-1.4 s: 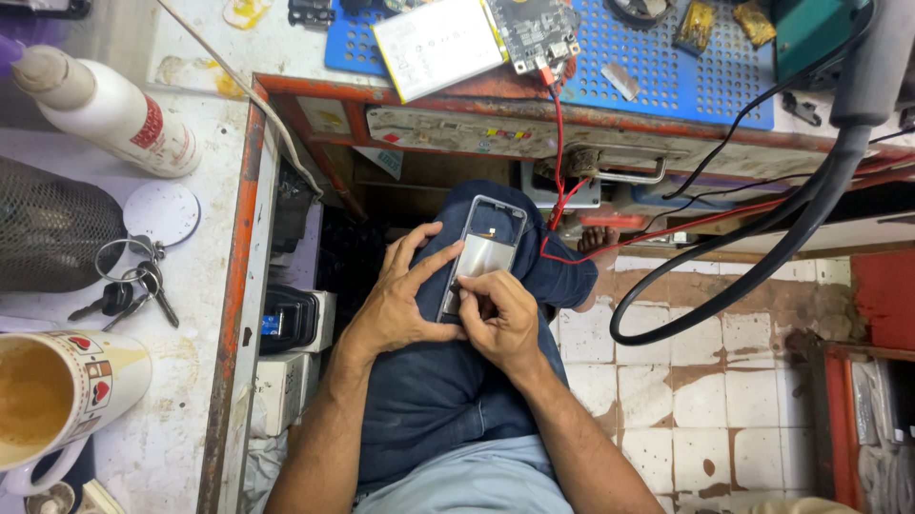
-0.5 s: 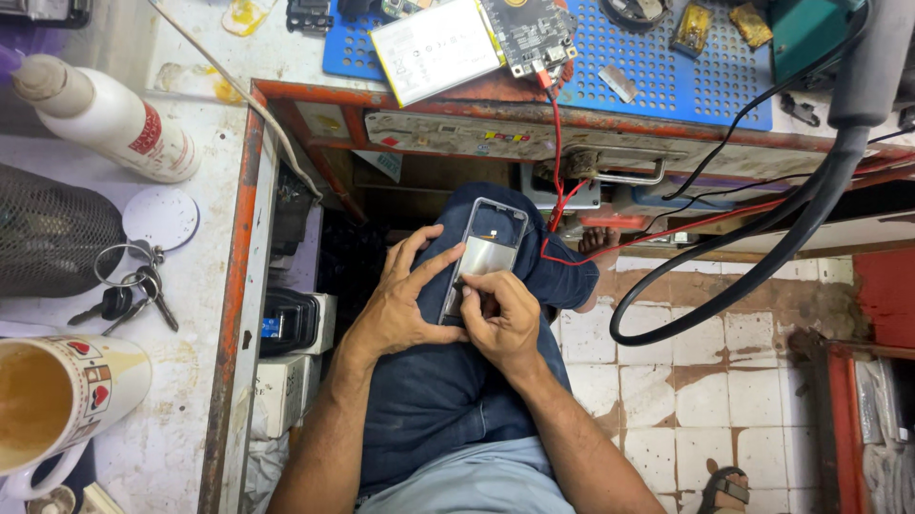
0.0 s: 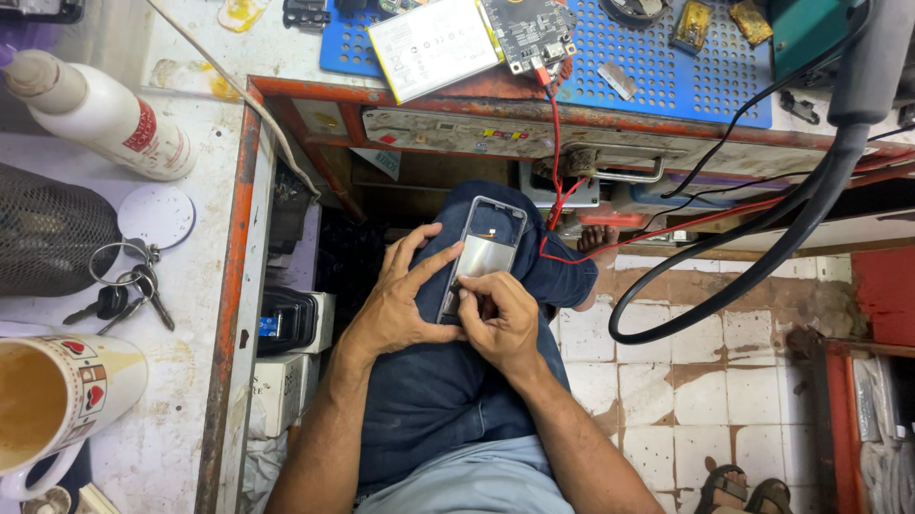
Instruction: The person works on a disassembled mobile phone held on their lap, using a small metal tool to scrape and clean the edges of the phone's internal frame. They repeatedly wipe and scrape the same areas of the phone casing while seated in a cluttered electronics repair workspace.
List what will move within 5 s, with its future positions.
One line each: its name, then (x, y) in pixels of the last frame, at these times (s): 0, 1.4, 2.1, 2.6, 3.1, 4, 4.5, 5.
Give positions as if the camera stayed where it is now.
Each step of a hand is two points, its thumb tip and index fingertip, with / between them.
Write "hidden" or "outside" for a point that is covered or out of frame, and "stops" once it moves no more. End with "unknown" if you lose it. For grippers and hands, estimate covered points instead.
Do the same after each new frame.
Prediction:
phone frame with silver plate: (482, 261) (482, 258) (478, 262) (491, 244) (608, 158) (548, 196) (562, 213) (544, 222)
left hand: (460, 339)/(462, 249) (458, 336)/(462, 242) (466, 331)/(462, 230) (482, 317)/(449, 200) (522, 241)/(497, 183) (477, 224)/(466, 232) (483, 257)/(477, 251) (485, 290)/(474, 282)
right hand: (469, 290)/(467, 279) (464, 292)/(459, 282) (497, 270)/(507, 252) (490, 267)/(499, 245) (586, 214)/(607, 184) (539, 249)/(555, 230) (559, 253)/(571, 229) (557, 256)/(558, 237)

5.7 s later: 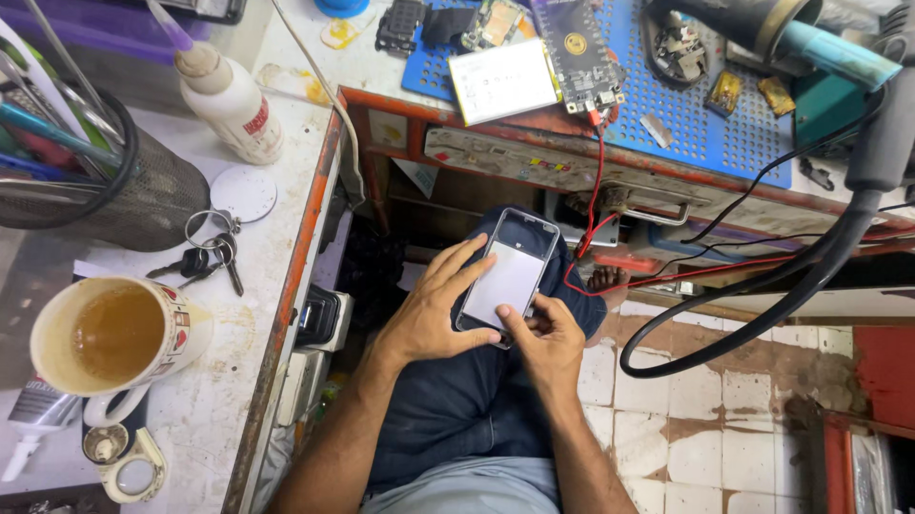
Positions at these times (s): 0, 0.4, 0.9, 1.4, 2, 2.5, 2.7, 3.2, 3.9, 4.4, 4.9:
small dark metal scraper blade: hidden (512, 293) (490, 282) (499, 271) (498, 274) (500, 270) (494, 279) (491, 284) (489, 285) (489, 286) (494, 276)
left hand: (495, 342)/(494, 254) (491, 359)/(492, 252) stops
right hand: (509, 309)/(521, 297) (514, 308)/(532, 283) (501, 288)/(499, 269) (507, 280)/(509, 267) (506, 285)/(507, 275) (506, 280)/(509, 272) (503, 287)/(502, 277) (500, 288)/(501, 276) (500, 286)/(500, 275) (499, 287)/(500, 275) (496, 298)/(497, 286)

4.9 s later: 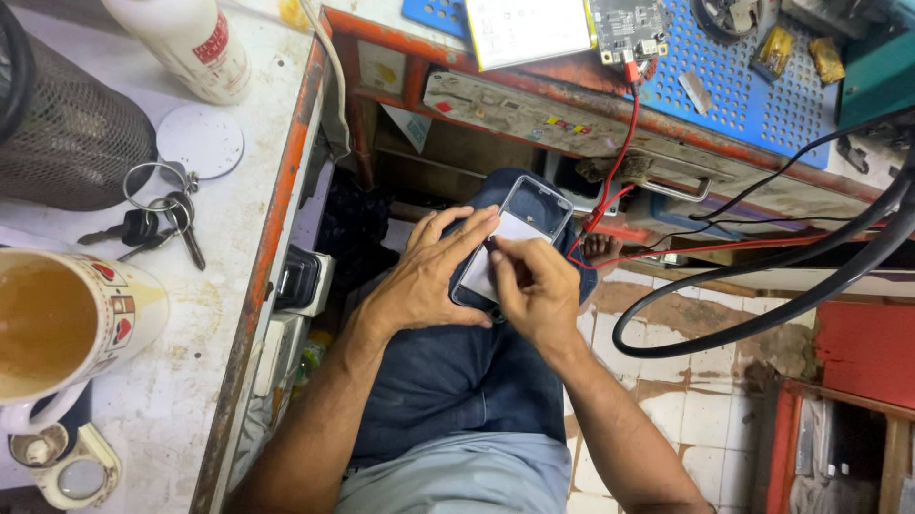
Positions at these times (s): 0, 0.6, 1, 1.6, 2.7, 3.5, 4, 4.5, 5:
small dark metal scraper blade: (490, 244) (473, 274) (469, 279) (475, 270) (464, 287) (460, 292) (465, 282) (469, 277) (472, 273)
right hand: (492, 268)/(493, 255) (487, 272)/(486, 260) (481, 281)/(480, 269) (487, 275)/(486, 259) (479, 287)/(476, 274) stops

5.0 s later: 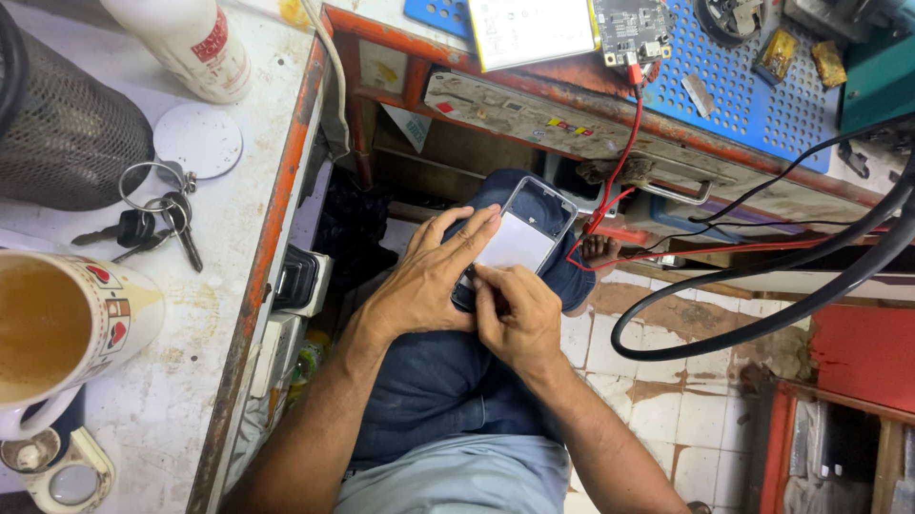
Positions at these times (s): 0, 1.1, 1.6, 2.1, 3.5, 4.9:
small dark metal scraper blade: (472, 274) (491, 263) (487, 271) (468, 278) stops
right hand: (477, 289)/(477, 275) (492, 277)/(497, 255) (493, 280)/(497, 261) (479, 285)/(478, 268) stops

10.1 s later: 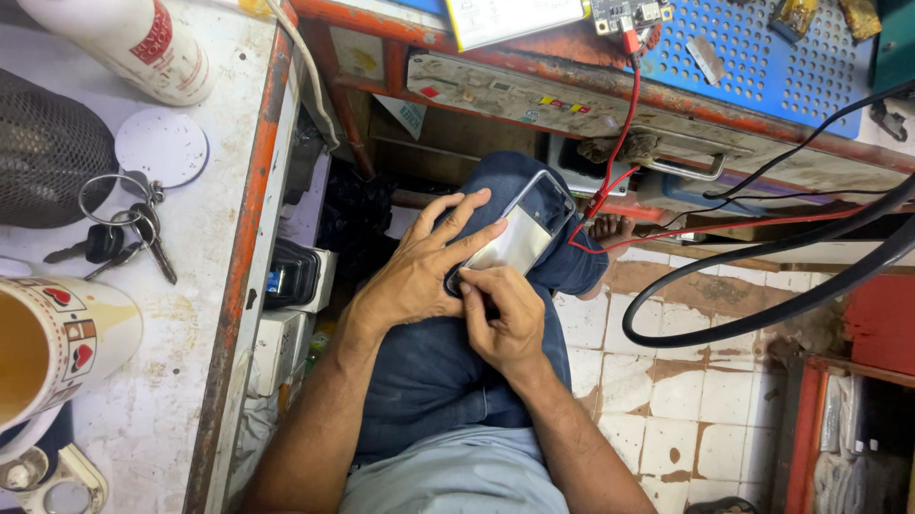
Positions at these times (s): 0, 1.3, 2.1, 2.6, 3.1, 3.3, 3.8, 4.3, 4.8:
phone frame with silver plate: (512, 237) (509, 229) (491, 237) (522, 231) stops
small dark metal scraper blade: (459, 280) (482, 245) outside (481, 228) (471, 229) stops
left hand: (475, 306)/(505, 225) (470, 293)/(450, 250) (451, 231)/(454, 213) (460, 232)/(468, 201) (462, 227)/(473, 203) (463, 226)/(474, 202) (463, 230)/(474, 207) stops
right hand: (469, 282)/(468, 269) (488, 253)/(489, 235) outside (487, 234)/(495, 208) (478, 234)/(479, 217) stops

